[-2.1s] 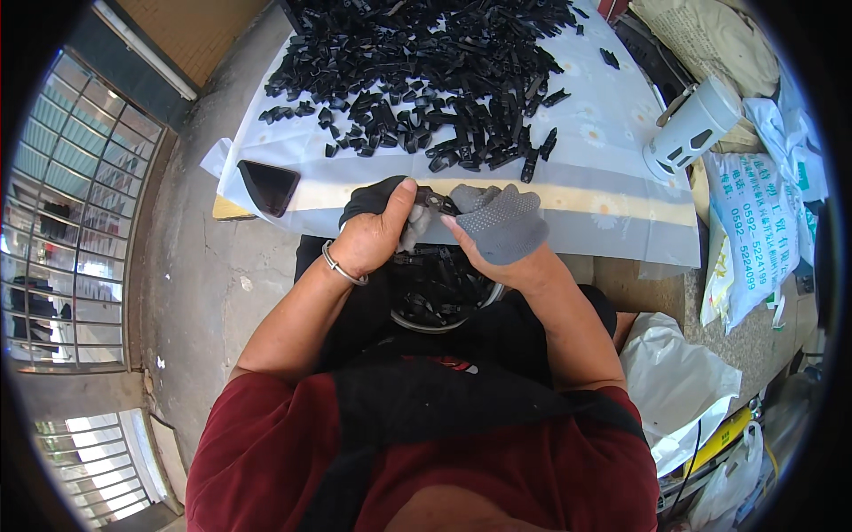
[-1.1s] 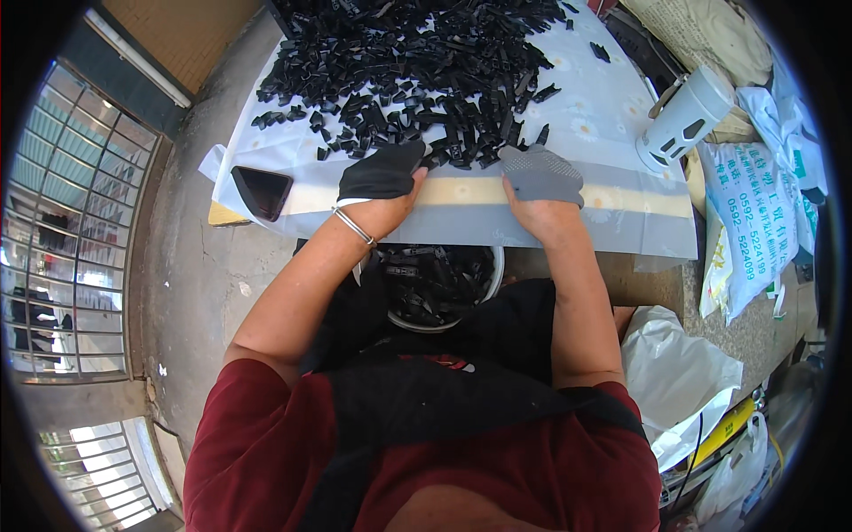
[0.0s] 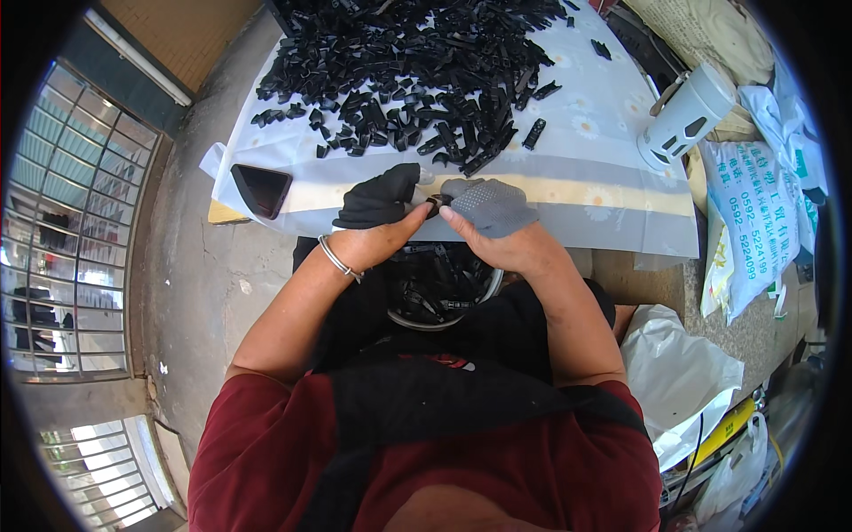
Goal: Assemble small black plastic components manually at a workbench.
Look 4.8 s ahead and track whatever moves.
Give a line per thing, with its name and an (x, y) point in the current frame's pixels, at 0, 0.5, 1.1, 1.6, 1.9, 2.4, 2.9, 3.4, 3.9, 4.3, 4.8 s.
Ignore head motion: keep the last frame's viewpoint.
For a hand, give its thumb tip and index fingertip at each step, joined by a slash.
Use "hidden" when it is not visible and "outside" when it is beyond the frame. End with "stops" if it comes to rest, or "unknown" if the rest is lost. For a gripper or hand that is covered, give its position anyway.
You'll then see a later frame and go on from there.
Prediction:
long black plastic piece: (442, 201) (440, 201) (434, 195) (424, 212) (422, 215) (420, 217) hidden hidden hidden hidden hidden
long black plastic piece: (479, 162) (479, 162) (479, 162) (479, 162) (479, 162) (479, 162) (479, 162) (478, 161) (440, 216) (441, 197) (426, 210)
left hand: (427, 206)/(414, 172) (418, 216)/(411, 189) (395, 180)/(421, 196) (415, 193)/(420, 218) (395, 184)/(410, 214) (400, 186)/(410, 214) (416, 184)/(408, 162) (415, 177)/(416, 167) (423, 215)/(439, 217) (398, 183)/(422, 207) (411, 193)/(418, 214)
right hand: (446, 209)/(453, 191) (437, 219)/(442, 201) (439, 214)/(444, 188) (430, 234)/(439, 216) (430, 233)/(442, 213) (435, 233)/(443, 216) (457, 188)/(467, 180) (488, 177)/(492, 159) (430, 248)/(432, 225) (446, 213)/(454, 191) (434, 229)/(442, 214)

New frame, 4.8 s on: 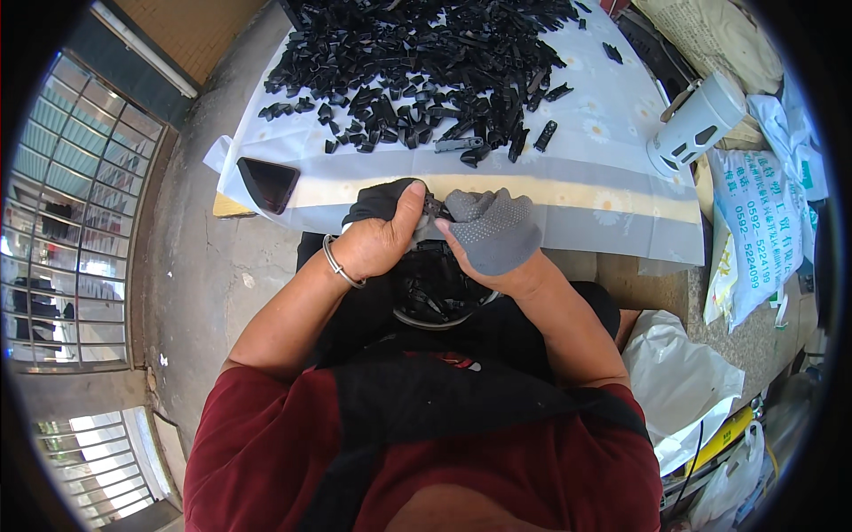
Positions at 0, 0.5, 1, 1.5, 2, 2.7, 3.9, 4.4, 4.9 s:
long black plastic piece: (516, 145) (515, 149) (482, 163) (447, 179) (447, 193) (441, 196) hidden hidden hidden
left hand: (422, 192)/(428, 213) (435, 207)/(428, 183) (447, 164)/(452, 150) (438, 169)/(438, 153) (433, 173)/(453, 188) (415, 173)/(424, 188) (384, 218)/(401, 206) (410, 194)/(422, 178) (439, 210)/(446, 208)
right hand: (444, 228)/(452, 213) (518, 162)/(515, 143) (504, 170)/(508, 157) (451, 188)/(453, 168) (449, 206)/(449, 193) (453, 212)/(462, 190) (449, 179)/(456, 169) (432, 220)/(433, 195) (441, 225)/(447, 202)

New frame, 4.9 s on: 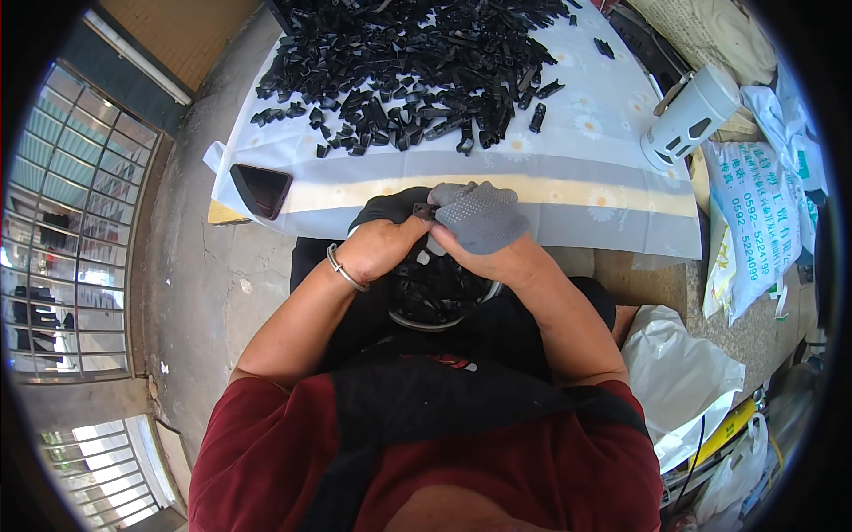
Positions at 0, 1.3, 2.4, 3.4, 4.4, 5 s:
long black plastic piece: hidden hidden hidden (487, 141) (431, 198) (428, 193)
left hand: (432, 211)/(439, 208) (407, 232)/(386, 235) (411, 177)/(415, 167) (418, 186)/(411, 168) (423, 191)/(437, 203) (402, 171)/(419, 190)
right hand: (434, 225)/(439, 203) (438, 229)/(448, 212) (496, 166)/(499, 161) (510, 159)/(509, 146) (428, 216)/(442, 195) (437, 209)/(449, 191)

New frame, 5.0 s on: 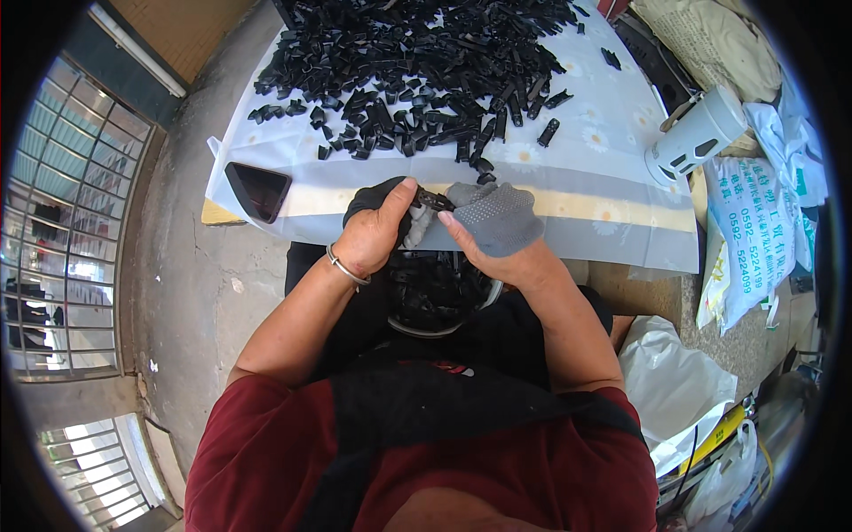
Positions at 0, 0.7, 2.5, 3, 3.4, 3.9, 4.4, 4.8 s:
long black plastic piece: (434, 201) (427, 207) (431, 226) (427, 215) (419, 226) (434, 227) (429, 232) (415, 244)
left hand: (408, 177)/(424, 197) (404, 183)/(416, 198) (423, 197)/(428, 212) (411, 188)/(441, 195) (408, 206)/(441, 217) (393, 197)/(404, 216) (409, 207)/(416, 224) (403, 221)/(403, 227)
right hand: (443, 219)/(455, 200) (436, 224)/(447, 205) (440, 241)/(453, 225) (432, 239)/(445, 225) (427, 246)/(436, 227) (450, 244)/(458, 222) (437, 248)/(451, 225) (418, 255)/(422, 233)

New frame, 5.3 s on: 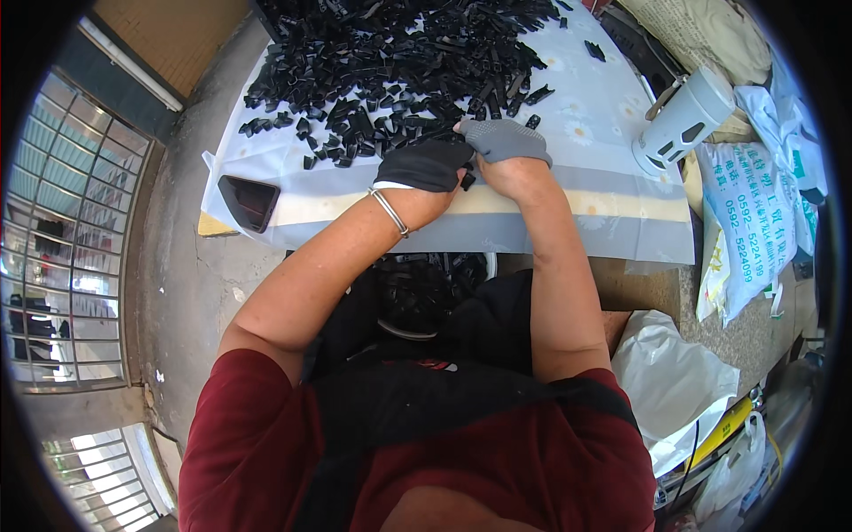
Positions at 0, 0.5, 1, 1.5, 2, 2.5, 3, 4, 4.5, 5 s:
long black plastic piece: hidden hidden (489, 130) (458, 182) (447, 184) (442, 185) (417, 224) (412, 223) hidden hidden
long black plastic piece: hidden hidden hidden (489, 124) (489, 124) (489, 124) (489, 124) (489, 124) (489, 123) (472, 165)
left hand: (459, 173)/(461, 157) (439, 168)/(447, 151) (440, 155)/(433, 137) (395, 156)/(401, 167) (379, 168)/(392, 175) (378, 192)/(385, 186) (411, 192)/(429, 207) (401, 198)/(404, 218) (433, 178)/(427, 158) (427, 174)/(427, 159)
right hand: (473, 140)/(463, 127) (489, 157)/(496, 150) (492, 146)/(497, 136) (463, 195)/(475, 177) (457, 192)/(465, 180) (454, 194)/(462, 187) (423, 236)/(420, 200) (416, 235)/(426, 221) (496, 136)/(501, 131) (494, 159)/(493, 158)

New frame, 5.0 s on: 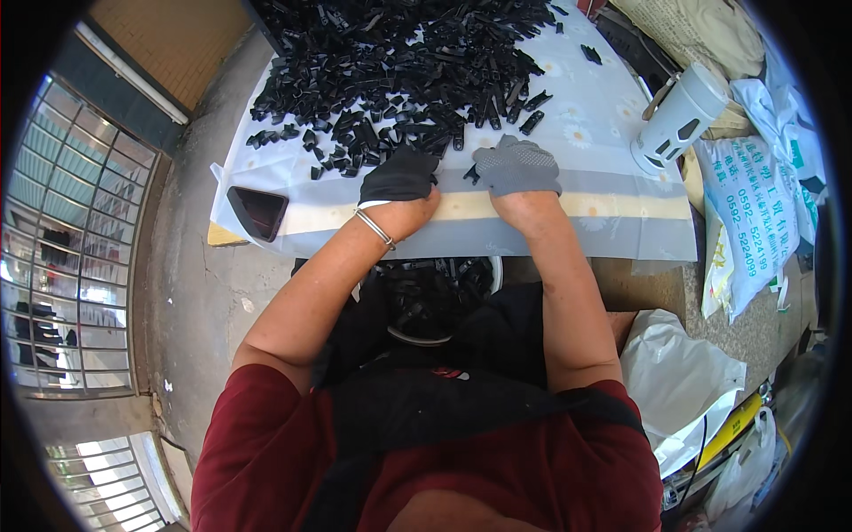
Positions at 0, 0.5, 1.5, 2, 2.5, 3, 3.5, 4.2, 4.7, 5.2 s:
long black plastic piece: (473, 173) (449, 165) (469, 175) (429, 202) (426, 201) (413, 213) hidden hidden hidden hidden
small black plastic clip: (419, 170) (419, 170) (419, 170) (419, 170) (419, 170) (419, 170) (419, 170) (415, 181) (407, 199) (396, 196)
left hand: (429, 183)/(429, 168) (395, 170)/(407, 161) (382, 193)/(380, 189) (412, 205)/(414, 211) (380, 188)/(404, 209) (388, 191)/(399, 214) (391, 235)/(374, 241) (410, 183)/(412, 172) (403, 193)/(414, 197) (383, 181)/(401, 203)
right hand: (495, 166)/(493, 165) (462, 179)/(464, 165) (488, 186)/(494, 170) (430, 215)/(428, 188) (436, 215)/(440, 188) (426, 230)/(435, 207) (423, 222)/(433, 210) (456, 162)/(465, 146) (422, 211)/(429, 196) (432, 215)/(434, 188)

